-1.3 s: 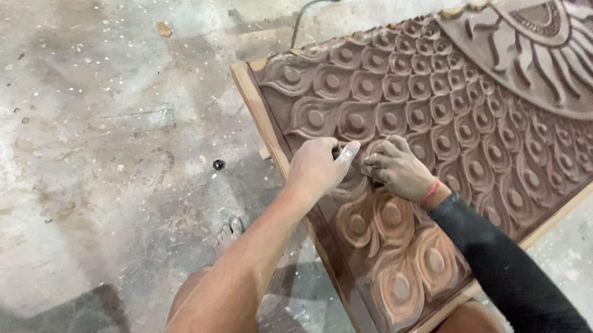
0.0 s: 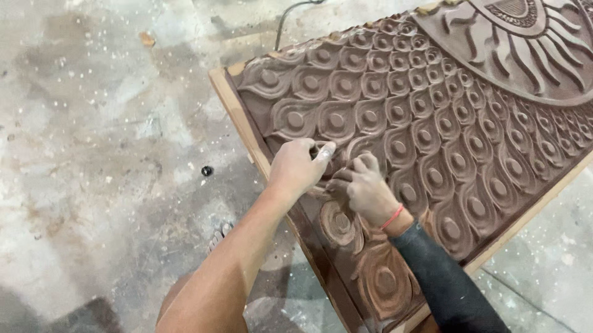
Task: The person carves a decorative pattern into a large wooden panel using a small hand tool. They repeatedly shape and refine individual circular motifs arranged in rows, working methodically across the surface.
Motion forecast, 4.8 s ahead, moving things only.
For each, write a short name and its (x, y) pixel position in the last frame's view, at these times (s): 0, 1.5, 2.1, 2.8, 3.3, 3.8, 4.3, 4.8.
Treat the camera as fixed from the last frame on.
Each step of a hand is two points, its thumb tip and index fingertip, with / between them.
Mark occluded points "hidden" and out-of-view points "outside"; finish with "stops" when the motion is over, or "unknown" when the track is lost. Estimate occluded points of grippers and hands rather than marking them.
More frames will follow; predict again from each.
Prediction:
small folded piece of sandpaper: (332, 186) (353, 163) (334, 184) hidden hidden hidden hidden hidden
left hand: (335, 144)/(316, 156) (333, 149)/(311, 162) (331, 146)/(310, 157) (325, 133)/(306, 147) (326, 140)/(302, 153) (323, 138)/(301, 151) stops
right hand: (344, 189)/(333, 183) (355, 171)/(351, 167) (343, 194)/(332, 183) (330, 198)/(321, 182) (322, 197)/(306, 189) (334, 170)/(328, 165) (317, 165)/(316, 163) (317, 163)/(325, 158)

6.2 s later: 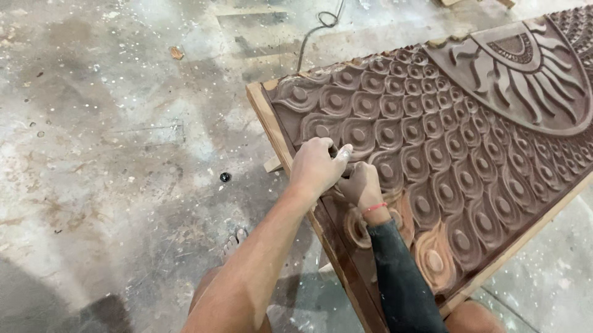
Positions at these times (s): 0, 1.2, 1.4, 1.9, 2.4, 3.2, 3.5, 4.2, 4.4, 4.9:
small folded piece of sandpaper: hidden hidden hidden hidden hidden (352, 188) (357, 186) (363, 177) (364, 168) (362, 174)
left hand: (350, 148)/(333, 158) (352, 150)/(332, 160) (354, 151)/(335, 160) (355, 151)/(336, 162) (356, 154)/(337, 162) (361, 157)/(341, 168) (360, 157)/(341, 167) (360, 158)/(341, 166) (356, 159)/(338, 167) (356, 159)/(336, 168)
right hand: (338, 174)/(338, 169) (344, 202)/(338, 193) (341, 190)/(334, 180) (352, 200)/(334, 187) (345, 196)/(338, 182) (368, 195)/(353, 188) (370, 192)/(357, 187) (362, 187)/(355, 180) (366, 177)/(358, 171) (365, 185)/(355, 178)

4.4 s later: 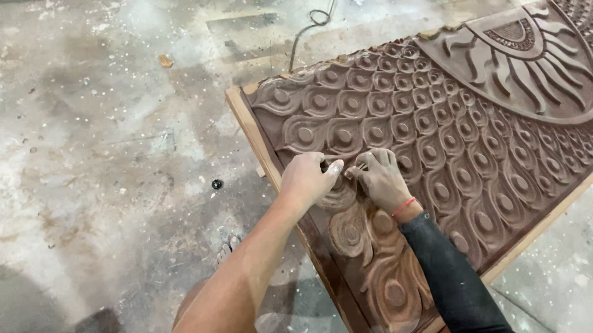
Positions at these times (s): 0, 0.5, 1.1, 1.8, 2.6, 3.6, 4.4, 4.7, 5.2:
small folded piece of sandpaper: (355, 170) (354, 176) hidden hidden (314, 173) (338, 169) (317, 170) (330, 166) (352, 156)
left hand: (342, 163)/(324, 172) (342, 163)/(323, 173) (341, 161)/(323, 171) (332, 162)/(314, 168) (318, 178)/(309, 169) (339, 171)/(340, 168) (321, 168)/(316, 164) (331, 166)/(328, 161) (353, 158)/(348, 151)
right hand: (357, 180)/(348, 174) (357, 188)/(347, 180) (348, 194)/(342, 184) (350, 209)/(335, 195) (415, 196)/(421, 183) (395, 263)/(390, 244) (356, 264)/(358, 246) (346, 303)/(337, 295) (334, 307)/(329, 301)

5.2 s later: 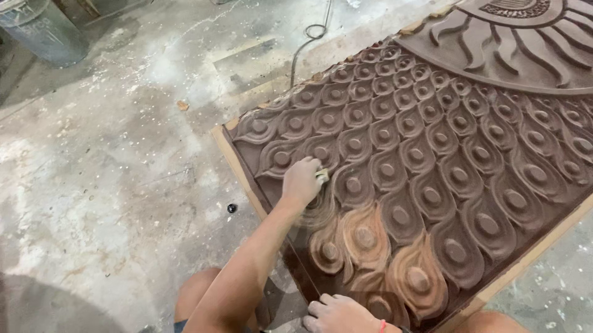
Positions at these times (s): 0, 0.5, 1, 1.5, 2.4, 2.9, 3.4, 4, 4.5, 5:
small folded piece of sandpaper: (322, 175) (317, 179) (300, 186) (290, 195) (286, 228) (342, 218) (326, 199) (329, 180) (327, 183) (323, 195)
left hand: (323, 176)/(317, 170) (322, 182)/(312, 177) (305, 189)/(298, 183) (294, 197)/(287, 198) (290, 205)/(290, 201) (337, 193)/(338, 195) (275, 153)/(270, 163) (280, 161)/(277, 167) (285, 166)/(280, 172) (290, 168)/(285, 172)
right hand: (320, 330)/(317, 323) (328, 332)/(325, 325) (331, 330)/(320, 320) outside/(329, 317) outside/(322, 307) (339, 205)/(336, 193) (314, 198)/(326, 201) (322, 184)/(334, 183) (317, 188)/(331, 182) (315, 194)/(326, 188)

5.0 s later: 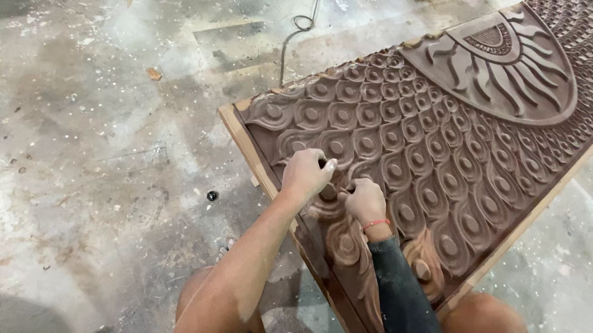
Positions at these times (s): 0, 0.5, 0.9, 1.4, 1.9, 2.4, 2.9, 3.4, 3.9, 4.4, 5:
small folded piece of sandpaper: (346, 191) (346, 193) (334, 201) (348, 178) (346, 178) (341, 166) (342, 168) (352, 174) (336, 192) (334, 188) (339, 189)
right hand: (339, 189)/(349, 184) (339, 197)/(348, 194) (331, 201)/(339, 201) (338, 183)/(350, 178) (337, 186)/(347, 181) (347, 173)/(341, 167) (339, 174)/(340, 168) (336, 178)/(341, 172) (328, 191)/(341, 187) (327, 191)/(341, 188) (332, 192)/(346, 190)

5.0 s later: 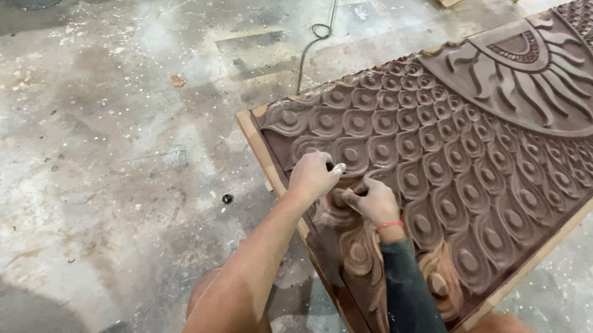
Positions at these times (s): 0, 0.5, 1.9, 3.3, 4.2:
small folded piece of sandpaper: (350, 193) hidden (347, 205) (337, 189) (349, 183)
left hand: (344, 167)/(331, 171) (416, 191)/(406, 189) (323, 159)/(311, 164) (323, 161)/(312, 165) (329, 165)/(317, 167)
right hand: (343, 197)/(358, 194) (366, 183)/(380, 167) (336, 201)/(352, 196) (332, 194)/(341, 193) (345, 180)/(357, 183)

